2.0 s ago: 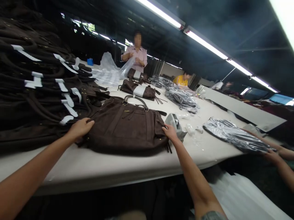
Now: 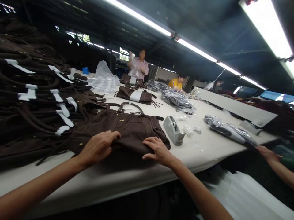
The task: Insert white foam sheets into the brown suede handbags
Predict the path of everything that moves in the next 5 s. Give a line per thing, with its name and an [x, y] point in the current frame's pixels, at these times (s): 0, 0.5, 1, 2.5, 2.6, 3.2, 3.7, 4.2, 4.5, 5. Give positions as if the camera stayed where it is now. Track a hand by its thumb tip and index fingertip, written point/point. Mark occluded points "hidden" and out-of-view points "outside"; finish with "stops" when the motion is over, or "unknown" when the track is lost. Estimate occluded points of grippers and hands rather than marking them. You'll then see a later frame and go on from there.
brown suede handbag: [123, 133] [124, 133] [124, 140] [128, 136] [127, 133] [125, 126] [121, 127] [126, 132] [126, 137] [127, 135]
left hand: [116, 143]/[118, 139] [116, 152]/[109, 149] [112, 154]/[107, 153] [104, 143]/[105, 145] [100, 137]/[105, 141] [92, 132]/[107, 134] [90, 141]/[106, 136] [95, 144]/[110, 137] [102, 158]/[116, 150] [105, 154]/[111, 154]
right hand: [142, 158]/[142, 145] [146, 148]/[145, 145] [143, 162]/[143, 151] [154, 153]/[155, 146] [152, 144]/[150, 141] [156, 139]/[147, 136] [142, 151]/[142, 139] [159, 140]/[146, 134] [159, 155]/[146, 149] [159, 145]/[152, 139]

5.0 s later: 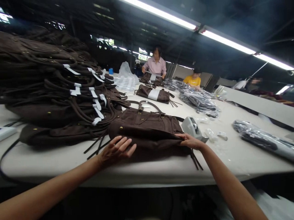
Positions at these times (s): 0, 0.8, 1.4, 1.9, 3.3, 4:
brown suede handbag: [147, 131] [152, 121] [150, 133] [147, 131] [143, 133] [143, 137]
left hand: [129, 146]/[135, 146] [126, 122]/[134, 122] [123, 137]/[122, 141] [124, 147]/[130, 143] unknown
right hand: [179, 146]/[170, 138] [179, 142]/[170, 132] [157, 156]/[157, 138] [159, 148]/[153, 141] [175, 154]/[170, 149] [163, 166]/[159, 156]

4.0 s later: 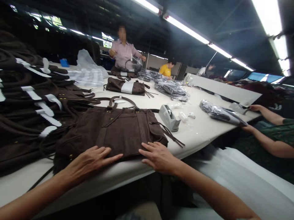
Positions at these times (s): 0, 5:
brown suede handbag: [117, 134] [127, 83]
left hand: [100, 155]/[122, 155] [108, 75]/[110, 71]

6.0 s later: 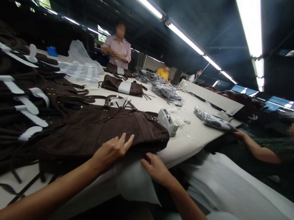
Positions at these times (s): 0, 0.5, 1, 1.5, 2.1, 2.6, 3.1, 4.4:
brown suede handbag: [110, 131] [112, 136] [115, 136] [118, 139] [111, 137] stops
white foam sheet: [136, 180] [138, 188] [138, 188] [138, 188] [115, 102] [120, 93] [124, 84] [127, 133]
left hand: [118, 143]/[132, 137] [111, 154]/[121, 146] [63, 157]/[94, 148] [117, 146]/[112, 146] [126, 146]/[131, 135] [124, 143]/[127, 136] [123, 147]/[130, 138] [131, 137]/[132, 131]
right hand: [142, 163]/[139, 163] [138, 161]/[137, 139] [150, 154]/[145, 141] [161, 153]/[151, 143] [125, 104]/[124, 107] unknown

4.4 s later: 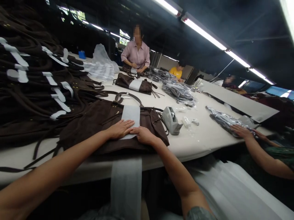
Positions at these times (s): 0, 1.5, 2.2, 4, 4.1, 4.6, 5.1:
brown suede handbag: [119, 128] [119, 128] [119, 128] [115, 124] stops
white foam sheet: [130, 125] [128, 133] [126, 132] [130, 128] [130, 126] [127, 123] [127, 123]
left hand: [132, 129]/[135, 124] [123, 125]/[127, 129] [121, 124]/[118, 131] [143, 122]/[143, 123] [147, 120]/[144, 122] [149, 120]/[146, 113] [153, 122]/[147, 115]
right hand: [138, 136]/[128, 135] [132, 126]/[135, 128] [135, 125]/[136, 120] [153, 126]/[150, 126] [151, 126]/[149, 126] [155, 126]/[153, 130] [154, 129]/[154, 129]

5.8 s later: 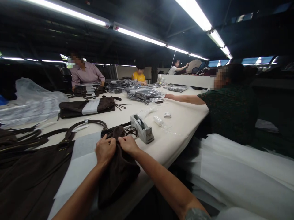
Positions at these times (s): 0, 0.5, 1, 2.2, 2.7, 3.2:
brown suede handbag: [62, 178] [62, 177] [59, 181] [66, 173] [63, 179] [65, 177]
left hand: [113, 140]/[116, 140] [114, 137]/[116, 138] [111, 134]/[113, 134] [119, 139]/[114, 132] [127, 148]/[125, 139] [126, 150]/[126, 140]
right hand: [118, 139]/[117, 143] [112, 130]/[111, 135] [109, 140]/[108, 144] [116, 134]/[113, 138] unknown

